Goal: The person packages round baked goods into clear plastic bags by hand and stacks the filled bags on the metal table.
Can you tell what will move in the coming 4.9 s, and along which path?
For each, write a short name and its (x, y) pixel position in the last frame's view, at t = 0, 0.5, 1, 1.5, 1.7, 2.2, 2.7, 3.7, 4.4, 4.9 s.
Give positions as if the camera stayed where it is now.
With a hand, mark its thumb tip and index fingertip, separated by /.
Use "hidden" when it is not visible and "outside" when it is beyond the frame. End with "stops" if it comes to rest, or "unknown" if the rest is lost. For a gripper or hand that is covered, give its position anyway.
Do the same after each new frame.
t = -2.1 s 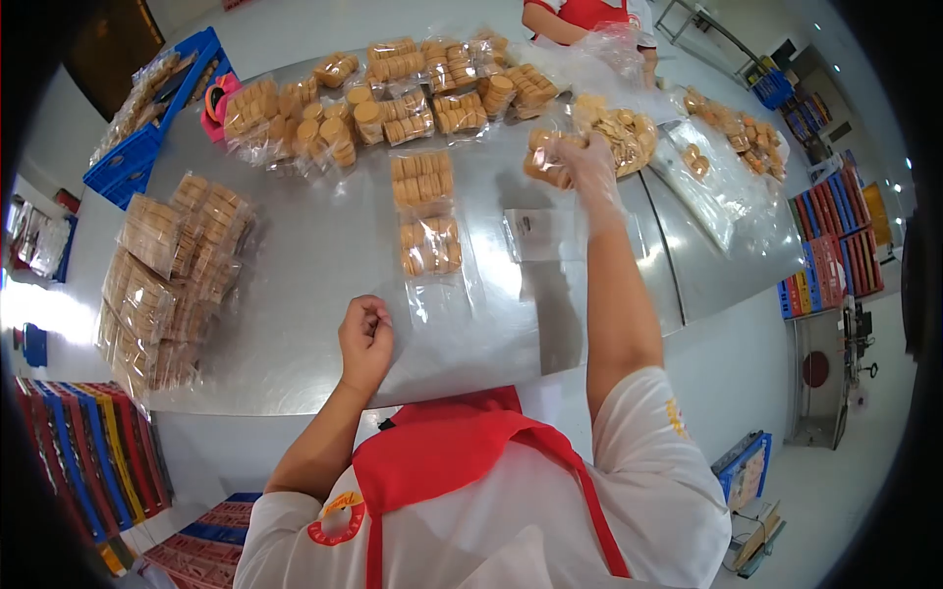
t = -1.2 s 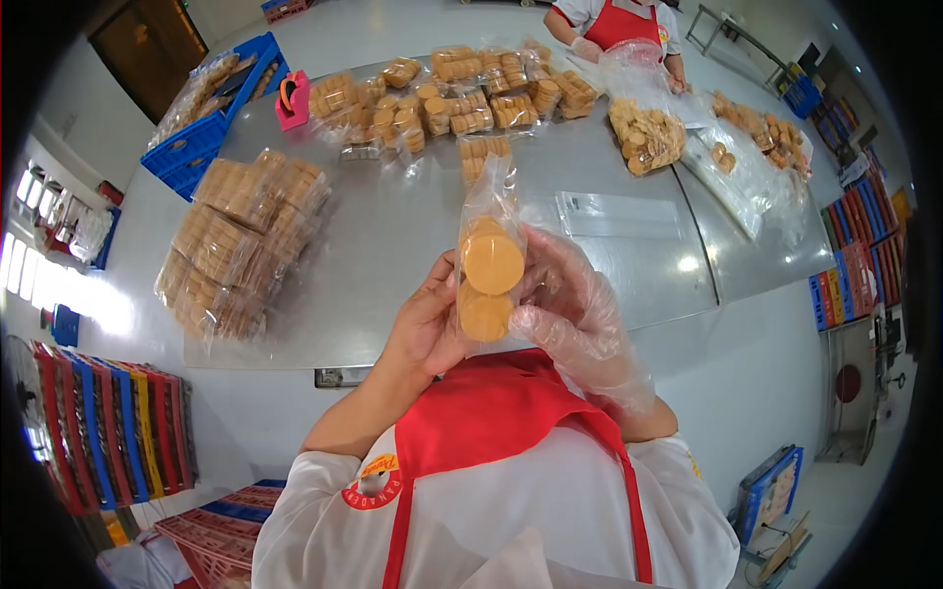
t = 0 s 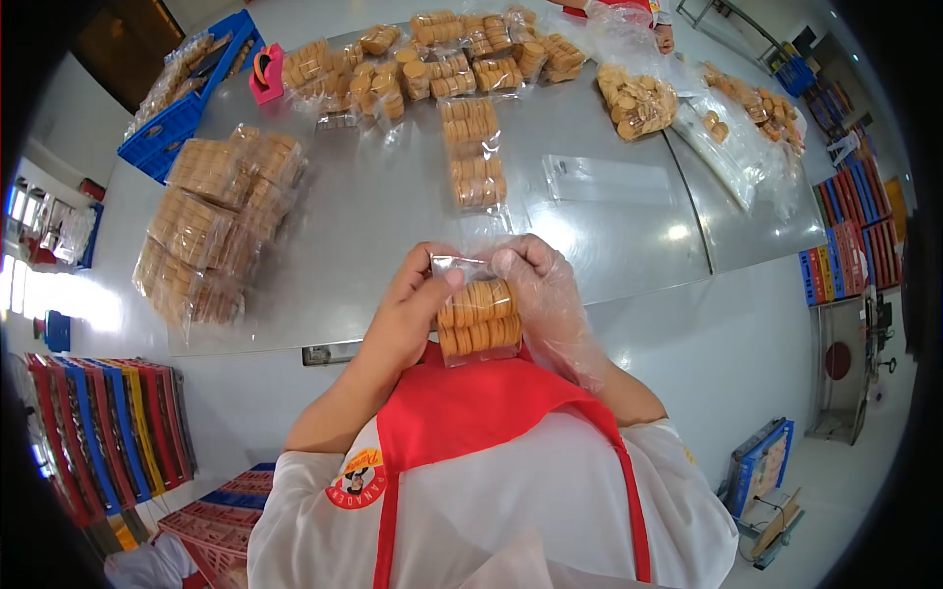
small clear pack of round biscuits: (477, 317) (475, 321) (478, 336) (475, 347) (477, 348) (485, 354) (467, 367) (459, 370) (477, 346) (605, 264)
left hand: (459, 282)/(457, 254) (421, 273)/(429, 260) (440, 295)/(436, 288) (459, 302)/(463, 292) (465, 305)/(465, 300) (458, 312)/(452, 315) (437, 324)/(433, 336) (459, 394)/(445, 352) (450, 331)/(456, 330) (399, 473)/(450, 372)
right hand: (500, 255)/(487, 259) (500, 255)/(486, 262) (498, 278)/(486, 286) (478, 301)/(478, 301) (484, 293)/(480, 302) (505, 305)/(497, 316) (480, 318)/(477, 324) (474, 351)/(468, 346) (550, 343)/(484, 327) (634, 263)/(621, 225)

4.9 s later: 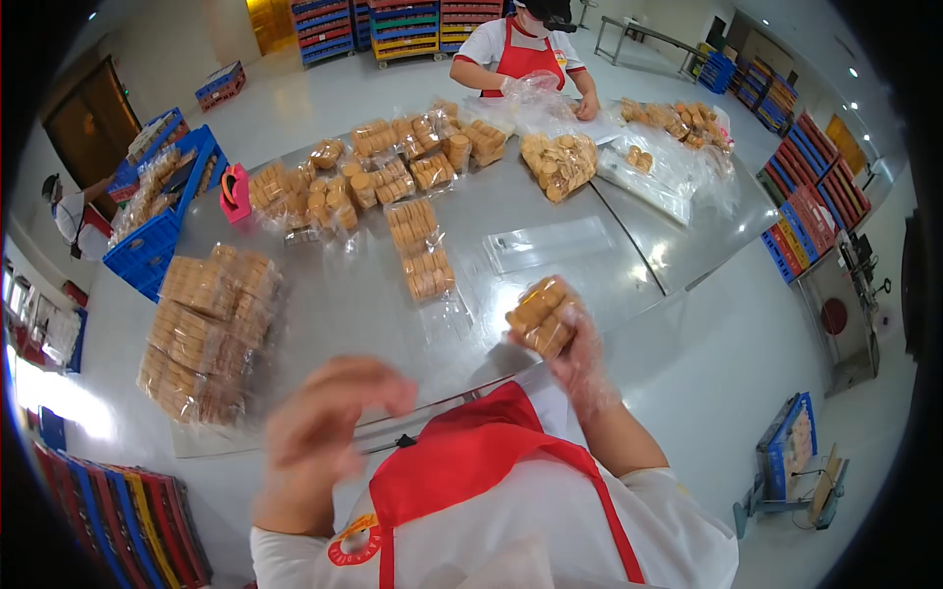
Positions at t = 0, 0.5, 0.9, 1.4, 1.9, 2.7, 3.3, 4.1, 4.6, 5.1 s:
small clear pack of round biscuits: (542, 317) (542, 309) (541, 308) (541, 308) (539, 308) (523, 339) (474, 335) (469, 333) (465, 331) (403, 316)
long clear bag of biscuit packs: (421, 252) (421, 252) (421, 252) (421, 252) (421, 252) (422, 250) (424, 252) (449, 291) (444, 302) (380, 291)
right hand: (564, 308)/(550, 280) (561, 297)/(546, 283) (558, 298)/(546, 281) (561, 298)/(543, 282) (560, 296)/(544, 280) (539, 335)/(521, 317) (476, 324)/(464, 307) (495, 310)/(475, 304) (489, 332)/(479, 328) (434, 336)/(432, 318)

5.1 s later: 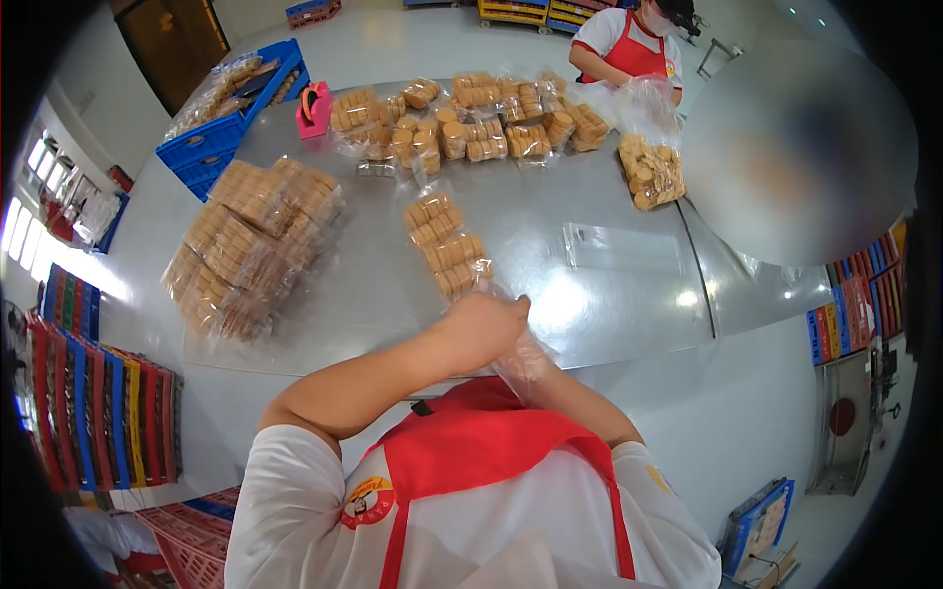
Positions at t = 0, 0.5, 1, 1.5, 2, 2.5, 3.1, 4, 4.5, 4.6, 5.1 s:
small clear pack of round biscuits: (469, 281) (453, 282) (448, 269) (430, 286) (357, 153) hidden hidden hidden hidden hidden hidden
long clear bag of biscuit packs: (449, 249) (424, 255) (423, 249) (411, 260) (327, 131) (291, 154) (291, 156) (290, 159) (298, 160) stops
left hand: (498, 335)/(523, 304) (484, 352)/(506, 313) (456, 288)/(432, 295) (413, 284)/(412, 290) (307, 152)/(312, 155) (289, 152)/(289, 165) (283, 161)/(284, 159) (290, 123)/(268, 109) (362, 148)/(351, 130) (427, 209)/(422, 194) (456, 265)/(452, 267)
right hand: (495, 311)/(497, 292) (460, 310)/(464, 293) (545, 306)/(543, 321) (532, 280)/(532, 295) (534, 276)/(535, 290) (536, 279)/(536, 289) (535, 277)/(535, 289) (535, 278)/(535, 288) (538, 277)/(541, 286) (536, 276)/(538, 286) (544, 281)/(546, 291)

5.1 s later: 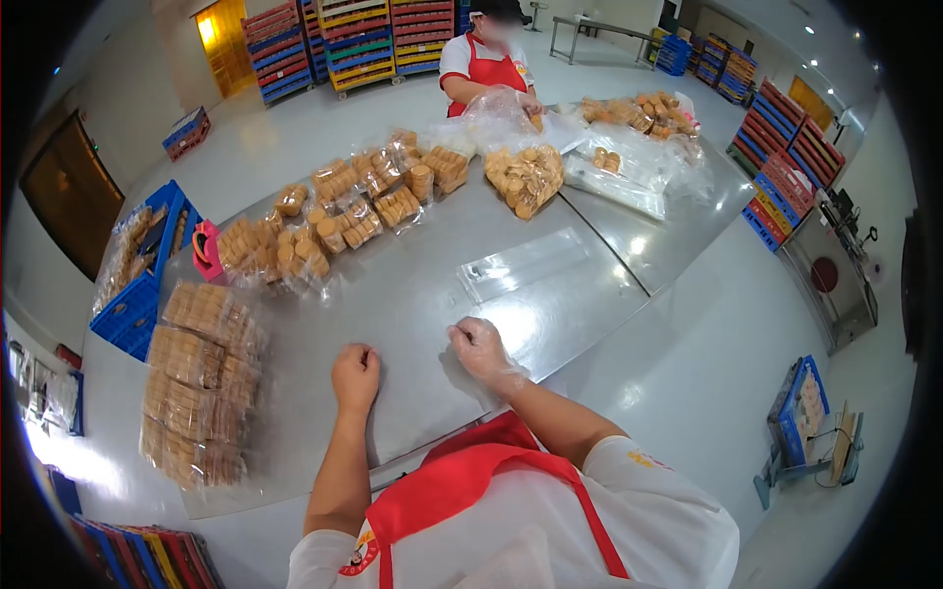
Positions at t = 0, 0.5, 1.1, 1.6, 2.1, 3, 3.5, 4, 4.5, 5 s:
left hand: (372, 351)/(369, 354) (368, 352)/(366, 353) (370, 352)/(368, 355) (369, 350)/(366, 352) (369, 349)/(366, 351) (369, 348)/(366, 352) (368, 351)/(365, 353) (368, 349)/(365, 350) (363, 350)/(361, 352) (288, 407)/(286, 410)
right hand: (452, 332)/(460, 339) (557, 297)/(563, 304) (557, 298)/(562, 309) (558, 294)/(562, 306) (559, 290)/(564, 302) (564, 275)/(568, 286) (563, 275)/(568, 286) (561, 274)/(569, 286) (562, 274)/(569, 283) (603, 262)/(607, 257)

